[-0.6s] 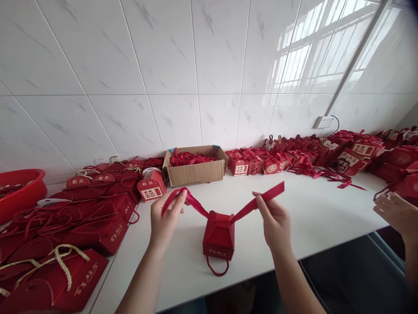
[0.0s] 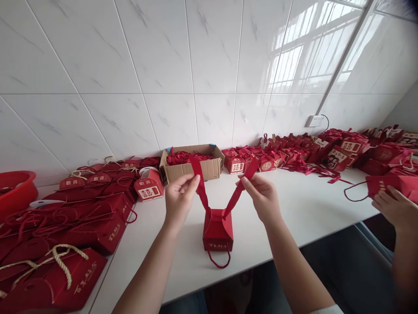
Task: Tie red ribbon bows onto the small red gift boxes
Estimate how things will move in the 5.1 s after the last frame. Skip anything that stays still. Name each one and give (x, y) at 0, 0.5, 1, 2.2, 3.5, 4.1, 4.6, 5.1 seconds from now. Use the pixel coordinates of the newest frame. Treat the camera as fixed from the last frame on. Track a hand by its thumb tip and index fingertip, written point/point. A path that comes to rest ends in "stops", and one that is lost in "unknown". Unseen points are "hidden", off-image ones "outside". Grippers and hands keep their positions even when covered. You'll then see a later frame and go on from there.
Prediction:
red satin ribbon: (219, 209) (220, 200) (222, 176) (220, 208) (217, 226) (217, 228) (219, 228) (221, 230)
left hand: (199, 178)/(198, 178) (205, 174)/(205, 173) (219, 177)/(222, 183) (168, 216)/(168, 206) (216, 225)/(203, 231) (218, 224)/(207, 231) stops
right hand: (243, 180)/(237, 178) (235, 172)/(228, 175) (224, 174)/(219, 177) (261, 204)/(254, 202) (232, 225)/(243, 231) (226, 242)/(242, 237) (227, 238)/(241, 237) (235, 229)/(244, 238)

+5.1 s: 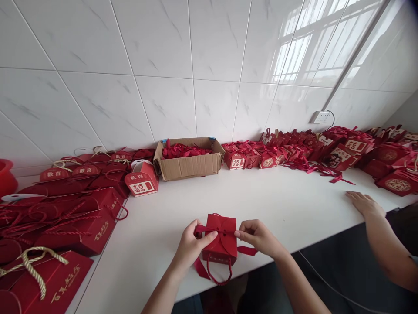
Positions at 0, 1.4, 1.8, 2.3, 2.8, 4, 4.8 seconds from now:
red satin ribbon: (220, 234) (221, 229) (222, 229) (217, 228) (219, 223) (214, 223) (217, 226)
left hand: (217, 230)/(204, 235) (225, 218)/(225, 222) (210, 219)/(206, 218) (208, 228)/(205, 232) (218, 205)/(222, 203) (213, 230)/(213, 233) (212, 226)/(216, 229)
right hand: (236, 232)/(245, 242) (227, 227)/(224, 225) (225, 228)/(221, 232) (221, 225)/(219, 230) (220, 226)/(219, 239) (220, 229)/(216, 227) (219, 230)/(218, 239)

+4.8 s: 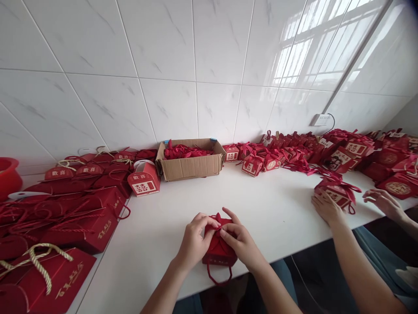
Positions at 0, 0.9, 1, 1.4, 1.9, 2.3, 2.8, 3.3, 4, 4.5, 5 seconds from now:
small red gift box with cord handle: (219, 245) (216, 248) (216, 249) (215, 249) (214, 249) (214, 249) (213, 250) (213, 250) (213, 252) (216, 250) (218, 251)
red satin ribbon: (217, 225) (220, 239) (219, 240) (218, 242) (218, 243) (218, 247) (219, 249) (219, 249) (221, 250) (220, 244) (220, 246)
left hand: (213, 226)/(217, 228) (210, 229)/(214, 233) (210, 228)/(215, 232) (212, 229)/(217, 234) (205, 229)/(211, 234) (208, 230)/(209, 234) (210, 235)/(212, 236) (209, 241)/(211, 243) (202, 236)/(202, 240) (216, 228)/(211, 235) (219, 232)/(202, 238)
right hand: (220, 229)/(218, 238) (228, 227)/(221, 223) (230, 229)/(224, 228) (221, 226)/(219, 219) (228, 230)/(212, 235) (228, 234)/(210, 241) (226, 236)/(209, 245) (226, 237)/(209, 246) (222, 242)/(208, 252) (226, 228)/(227, 231) (225, 224)/(230, 226)

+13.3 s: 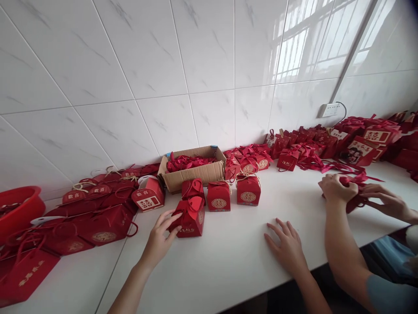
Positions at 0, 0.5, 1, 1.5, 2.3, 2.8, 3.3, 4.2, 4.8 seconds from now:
red gift box with white label: (148, 194) (148, 194) (150, 193) (143, 196) (139, 198) (139, 198) (139, 198) (139, 196) (135, 195)
red gift box with gold calligraphy: (189, 218) (170, 204) (178, 199) (174, 199) (162, 198) (161, 203) stops
red gift box with gold lettering: (193, 191) (193, 194) (184, 196) stops
red gift box with round gold emblem: (219, 196) (219, 196) (221, 196) (219, 198) (205, 190) stops
red gift box with round gold emblem: (248, 190) (248, 190) (243, 186) (238, 188) (226, 187) stops
red gift box with gold text and red cord: (25, 273) (25, 273) (25, 273) (25, 273) (25, 273) (58, 288) (92, 302) (190, 227) (177, 232)
left hand: (177, 225)/(181, 214) (165, 209)/(166, 202) (174, 210)/(174, 198) (151, 210)/(141, 199) (181, 216)/(175, 199) unknown
right hand: (268, 234)/(268, 225) (256, 215)/(267, 196) (231, 205)/(243, 180) (231, 203)/(238, 183) (212, 213)/(208, 199) (215, 213)/(210, 199) (214, 214)/(210, 200) (217, 205)/(222, 214) (199, 239)/(193, 239)

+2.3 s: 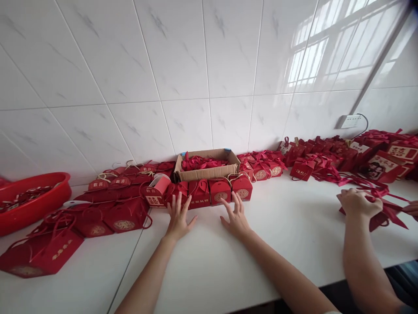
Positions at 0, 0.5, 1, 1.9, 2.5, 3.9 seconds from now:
red gift box with gold text and red cord: (56, 248) (85, 265) (114, 283) (203, 225) (192, 228) (149, 211)
right hand: (224, 214)/(221, 200) (227, 214)/(223, 200) (226, 215)/(223, 201) (230, 207)/(234, 216) (214, 237)/(207, 236) (228, 211)/(226, 212)

